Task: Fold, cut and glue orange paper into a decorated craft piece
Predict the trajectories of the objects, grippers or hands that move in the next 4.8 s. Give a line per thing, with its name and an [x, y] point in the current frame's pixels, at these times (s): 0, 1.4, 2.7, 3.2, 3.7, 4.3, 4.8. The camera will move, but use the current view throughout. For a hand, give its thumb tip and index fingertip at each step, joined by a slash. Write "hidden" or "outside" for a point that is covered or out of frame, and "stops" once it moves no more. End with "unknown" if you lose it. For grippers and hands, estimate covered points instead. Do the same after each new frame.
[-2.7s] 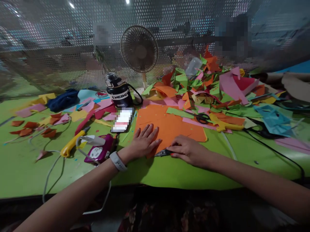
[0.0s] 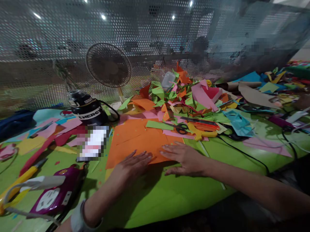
orange paper sheet: [151, 148] [147, 144] [148, 145] [150, 142] [149, 145] stops
left hand: [144, 169]/[154, 159] [153, 168]/[156, 150] [154, 181]/[155, 155] unknown
right hand: [167, 173]/[160, 155] [166, 171]/[158, 154] [166, 174]/[158, 152] [167, 175]/[159, 152] [168, 176]/[158, 154] [170, 182]/[158, 153] [169, 180]/[158, 154]

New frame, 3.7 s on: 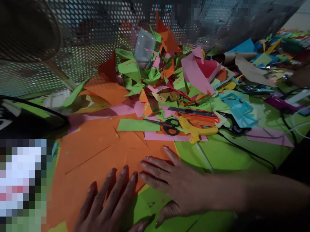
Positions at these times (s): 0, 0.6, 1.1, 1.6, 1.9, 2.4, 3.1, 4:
orange paper sheet: [124, 168] [124, 170] [123, 170] [122, 170] [121, 172] [118, 175] [119, 179] [114, 183]
left hand: [139, 217]/[137, 179] [144, 219]/[138, 177] [146, 222]/[140, 177] [146, 226]/[140, 179] [149, 224]/[140, 176] [150, 229]/[141, 175] outside/[138, 185] outside/[118, 217]
right hand: [157, 220]/[141, 176] [161, 227]/[140, 177] [160, 225]/[141, 176] [168, 209]/[156, 157] [165, 203]/[158, 151] [149, 229]/[142, 167] [149, 228]/[142, 168] [157, 195]/[153, 155]

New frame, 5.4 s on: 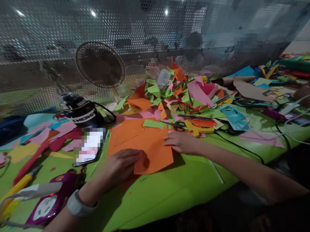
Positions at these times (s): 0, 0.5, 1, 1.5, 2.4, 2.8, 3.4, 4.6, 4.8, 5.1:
orange paper sheet: [149, 153] [146, 151] [147, 150] [149, 146] [150, 145] [149, 145] [150, 145] [149, 144] [149, 144] [147, 146]
left hand: [137, 162]/[146, 157] [141, 147]/[138, 153] [143, 146]/[139, 149] [161, 178]/[162, 149] [160, 179]/[162, 151] [160, 178]/[163, 151] [159, 180]/[163, 151] [158, 180]/[162, 151] [158, 180]/[162, 150] [150, 178]/[153, 149]
right hand: [171, 146]/[163, 147] [165, 147]/[168, 148] [167, 146]/[172, 147] [167, 147]/[172, 147] [171, 145]/[172, 142] [171, 145]/[167, 139] [171, 145]/[167, 140] [161, 177]/[157, 148] [165, 178]/[160, 148] [168, 177]/[162, 148]

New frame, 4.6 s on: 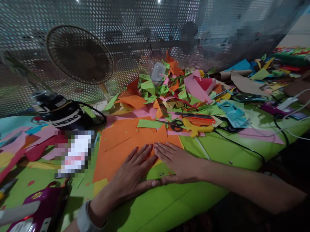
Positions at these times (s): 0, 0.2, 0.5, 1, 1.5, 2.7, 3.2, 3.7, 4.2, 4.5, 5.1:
orange paper sheet: [144, 147] [144, 147] [142, 150] [136, 155] [144, 151] [141, 153] [140, 157] [138, 155] [135, 157] [133, 158] [134, 156]
left hand: [155, 187]/[158, 154] [155, 186]/[159, 153] [146, 186]/[148, 152] unknown
right hand: [159, 184]/[154, 150] [163, 186]/[157, 150] [166, 185]/[159, 150] [145, 158]/[155, 160] [168, 157]/[179, 159] [154, 163]/[169, 161] [158, 156]/[164, 150] [154, 153]/[152, 146] [171, 125]/[169, 124] [200, 118]/[193, 115] [193, 123]/[189, 118]

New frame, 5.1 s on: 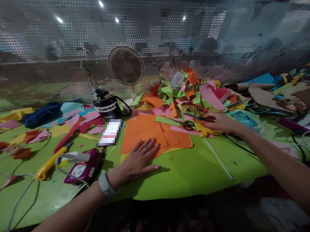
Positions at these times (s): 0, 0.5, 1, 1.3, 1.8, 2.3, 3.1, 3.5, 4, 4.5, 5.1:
black utility knife: [201, 118] [175, 133] [178, 140] [178, 141] [178, 143] [173, 144] [169, 146] [168, 146] [164, 147] [162, 150] [159, 149]
left hand: [157, 169]/[161, 145] [157, 170]/[160, 145] [158, 168]/[161, 145] [158, 168]/[160, 145] [159, 168]/[159, 143] [159, 168]/[159, 142] [153, 150]/[154, 143] [144, 148]/[146, 145] stops
right hand: [203, 124]/[200, 121] [183, 136]/[177, 132] [182, 142]/[175, 139] [184, 144]/[176, 139] [182, 146]/[175, 141] [178, 147]/[172, 142] [175, 148]/[169, 145] [174, 148]/[167, 143] [173, 150]/[165, 145] [171, 150]/[163, 147] [168, 151]/[161, 147]

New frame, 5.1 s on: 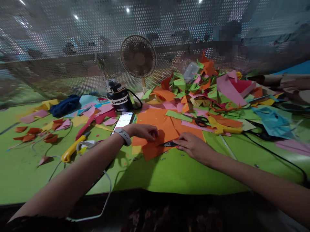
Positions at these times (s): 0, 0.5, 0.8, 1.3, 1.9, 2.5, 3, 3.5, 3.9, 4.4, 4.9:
black utility knife: [171, 144] [172, 145] [170, 146] [165, 146] [158, 156] [226, 115] hidden hidden hidden hidden hidden
orange paper sheet: [159, 138] [161, 139] [161, 138] [160, 138] [159, 138] [159, 139] [163, 140] [166, 136] [166, 136] [164, 136] [172, 131]
orange paper strip: hidden hidden hidden hidden hidden hidden [186, 124] [196, 106] [201, 107] stops
left hand: [156, 143]/[157, 138] [155, 143]/[157, 138] [155, 143]/[157, 139] [155, 143]/[157, 138] [155, 143]/[158, 139] [158, 141]/[157, 134] [173, 130]/[171, 132] [165, 118]/[162, 122] [162, 124]/[160, 128] [160, 123]/[160, 127] [175, 125]/[177, 126]
right hand: [179, 147]/[173, 142] [179, 148]/[172, 143] [178, 149]/[171, 143] [175, 149]/[167, 145] [171, 158]/[163, 153] [231, 119]/[226, 115] [199, 120]/[192, 112] [200, 103]/[199, 105] [183, 116]/[182, 114] [181, 122]/[180, 122] [184, 121]/[183, 123]

